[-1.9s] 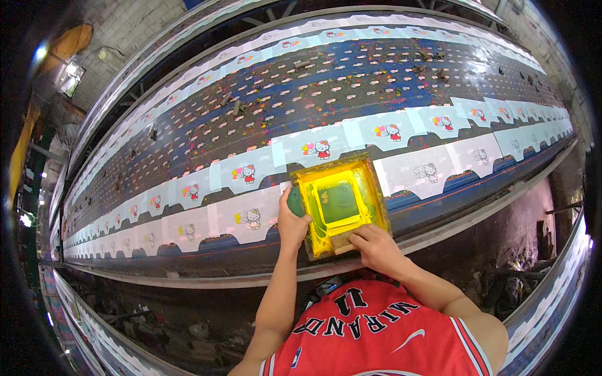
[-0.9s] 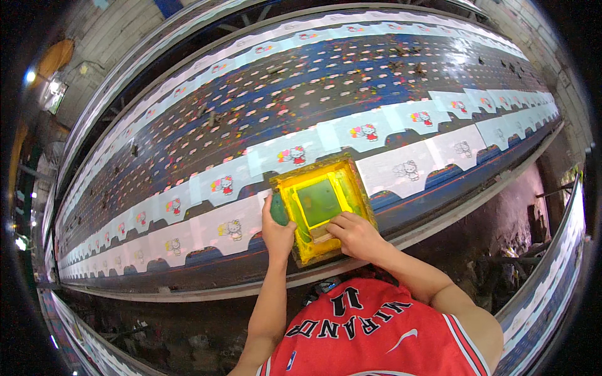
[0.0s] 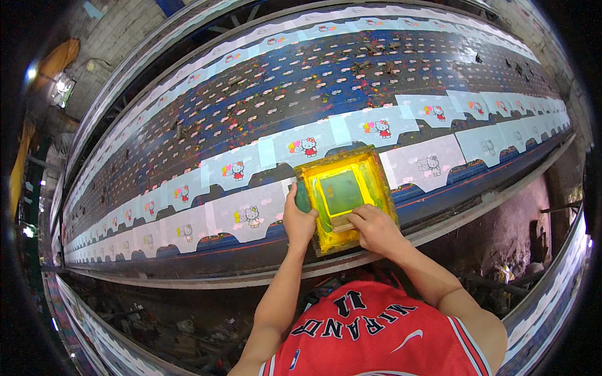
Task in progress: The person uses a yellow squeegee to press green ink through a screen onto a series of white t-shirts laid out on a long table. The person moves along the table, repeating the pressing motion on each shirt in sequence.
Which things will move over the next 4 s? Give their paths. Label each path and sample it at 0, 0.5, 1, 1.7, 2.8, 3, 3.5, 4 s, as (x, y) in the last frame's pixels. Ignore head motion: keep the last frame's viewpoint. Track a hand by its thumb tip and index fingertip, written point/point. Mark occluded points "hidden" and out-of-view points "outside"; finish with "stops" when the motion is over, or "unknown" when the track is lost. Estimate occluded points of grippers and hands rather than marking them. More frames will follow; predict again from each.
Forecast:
yellow-inked screen printing frame: (346, 199) (348, 200) (346, 200) (421, 173) (424, 177) (424, 176) (460, 159) (480, 157)
wooden squeegee: (346, 222) (352, 231) (345, 210) (432, 191) (420, 150) (435, 193) (471, 179) (494, 171)
left hand: (313, 211)/(293, 184) (315, 210)/(295, 184) (316, 210)/(295, 183) (392, 184)/(371, 157) (398, 186)/(380, 160) (397, 187)/(378, 162) (439, 169)/(423, 145) (466, 163)/(452, 141)
right hand: (361, 232)/(352, 220) (366, 236)/(357, 225) (358, 213)/(351, 205) (442, 199)/(437, 189) (430, 157)/(424, 150) (443, 198)/(438, 189) (479, 187)/(476, 178) (500, 178)/(497, 170)

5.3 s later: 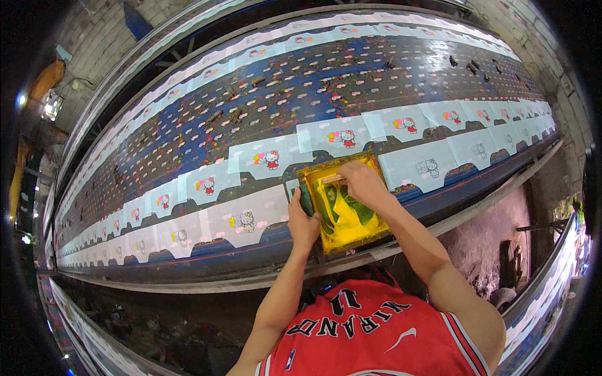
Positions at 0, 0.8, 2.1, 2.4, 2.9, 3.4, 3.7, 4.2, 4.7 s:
yellow-inked screen printing frame: (346, 202) (345, 203) (419, 177) (419, 177) (422, 178) (461, 157) (472, 157) stops
wooden squeegee: (336, 179) (349, 222) (439, 201) (425, 174) (435, 195) (475, 171) (484, 169) (488, 177) (470, 137)
left hand: (316, 212)/(294, 187) (316, 215)/(293, 190) (395, 188)/(376, 164) (396, 187)/(378, 163) (397, 191)/(378, 166) (444, 168)/(428, 145) (458, 165)/(443, 144) stops
right hand: (346, 184)/(344, 180) (359, 226)/(354, 219) (448, 204)/(444, 196) (434, 179)/(430, 173) (442, 199)/(438, 191) (481, 178)/(478, 170) (490, 174)/(488, 167) (493, 182)/(491, 174) (476, 142)/(474, 138)

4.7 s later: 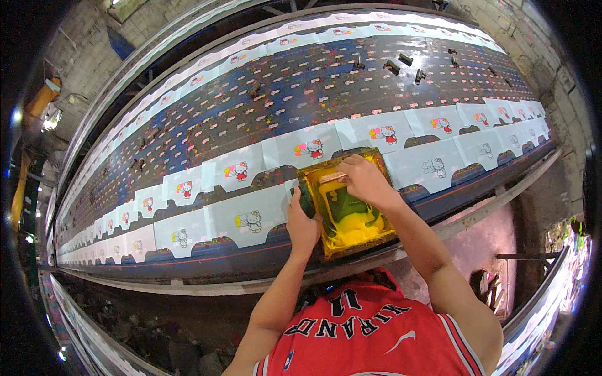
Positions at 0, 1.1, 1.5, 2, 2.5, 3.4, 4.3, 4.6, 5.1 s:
yellow-inked screen printing frame: (348, 203) (427, 178) (427, 178) (428, 178) (428, 177) (476, 159) (476, 159) (475, 160) (497, 146)
wooden squeegee: (335, 177) (440, 191) (443, 194) (428, 169) (441, 197) (490, 170) (480, 148) (481, 153) (508, 158)
left hand: (316, 214)/(294, 187) (401, 186)/(382, 161) (401, 188)/(381, 163) (402, 188)/(385, 161) (402, 190)/(384, 163) (462, 167)/(448, 144) (463, 167)/(448, 145) (461, 168)/(447, 146) (487, 155)/(475, 133)
right hand: (349, 182)/(344, 178) (449, 197)/(446, 189) (452, 202)/(448, 192) (438, 174)/(435, 168) (450, 202)/(447, 194) (496, 175)/(495, 169) (485, 152)/(484, 148) (486, 156)/(486, 153) (512, 164)/(512, 158)

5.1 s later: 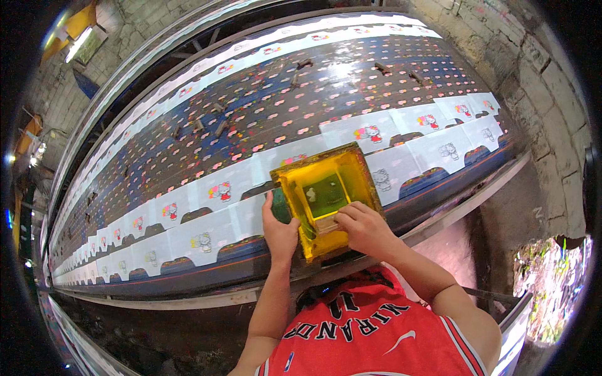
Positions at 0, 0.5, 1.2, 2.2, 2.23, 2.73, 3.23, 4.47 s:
yellow-inked screen printing frame: (326, 201) (374, 190) (375, 191) (399, 173) (405, 170) (442, 161) (441, 164) (470, 147)
wooden squeegee: (329, 225) (383, 207) (390, 218) (410, 193) (415, 189) (455, 173) (462, 183) (486, 158)
left hand: (296, 219)/(271, 193) (345, 205)/(320, 180) (347, 206)/(321, 179) (374, 190)/(349, 165) (380, 187)/(356, 162) (423, 173)/(405, 148) (423, 174)/(402, 151) (457, 157)/(441, 137)
right hand: (346, 230)/(340, 223) (396, 212)/(392, 205) (401, 220)/(398, 215) (421, 199)/(418, 191) (426, 195)/(424, 188) (462, 177)/(461, 170) (470, 187)/(467, 180) (490, 163)/(490, 155)

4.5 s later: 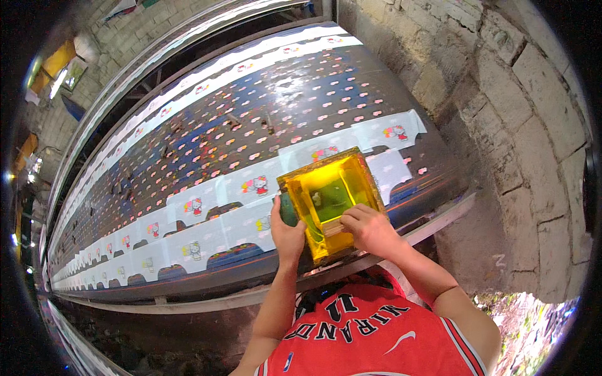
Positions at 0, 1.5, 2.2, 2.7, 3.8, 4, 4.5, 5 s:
yellow-inked screen printing frame: (332, 204) (365, 194) (389, 176) (447, 150) (424, 175) (433, 180) (432, 179) (397, 124)
wooden squeegee: (337, 227) (358, 178) (407, 214) (466, 181) (453, 171) (458, 170) (456, 169) (422, 116)
left hand: (299, 222)/(276, 198) (338, 206)/(314, 183) (357, 198)/(332, 172) (432, 172)/(405, 154) (436, 211)/(415, 231) (449, 213)/(433, 238) (448, 212)/(433, 236) (419, 152)/(407, 173)
right hand: (350, 232)/(344, 223) (371, 181)/(367, 176) (428, 202)/(432, 184) (472, 153)/(469, 144) (433, 138)/(421, 136) (435, 141)/(421, 139) (433, 141)/(419, 138) (394, 93)/(382, 96)

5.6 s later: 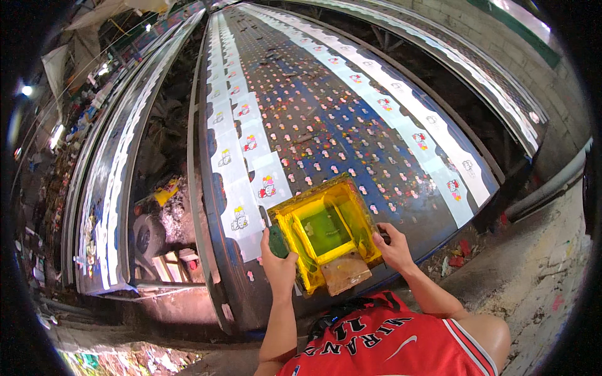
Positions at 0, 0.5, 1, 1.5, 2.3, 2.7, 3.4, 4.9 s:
yellow-inked screen printing frame: (325, 231) (381, 209) (445, 191) (452, 180) (486, 164) (480, 161) (475, 169) (460, 174)
wooden squeegee: (345, 274) (398, 249) (461, 223) (464, 212) (501, 185) (497, 180) (491, 170) (472, 166)
left hand: (294, 254)/(268, 228) (351, 227)/(327, 202) (425, 209)/(404, 186) (430, 193)/(412, 169) (478, 181)/(463, 168) (475, 180)/(459, 171) (481, 195)/(470, 203) (472, 196)/(469, 211)
right hand: (372, 235)/(375, 227) (421, 215)/(420, 210) (473, 192)/(468, 191) (478, 186)/(474, 185) (503, 161)/(497, 161) (496, 154)/(489, 153) (480, 146)/(470, 146) (459, 150)/(448, 153)

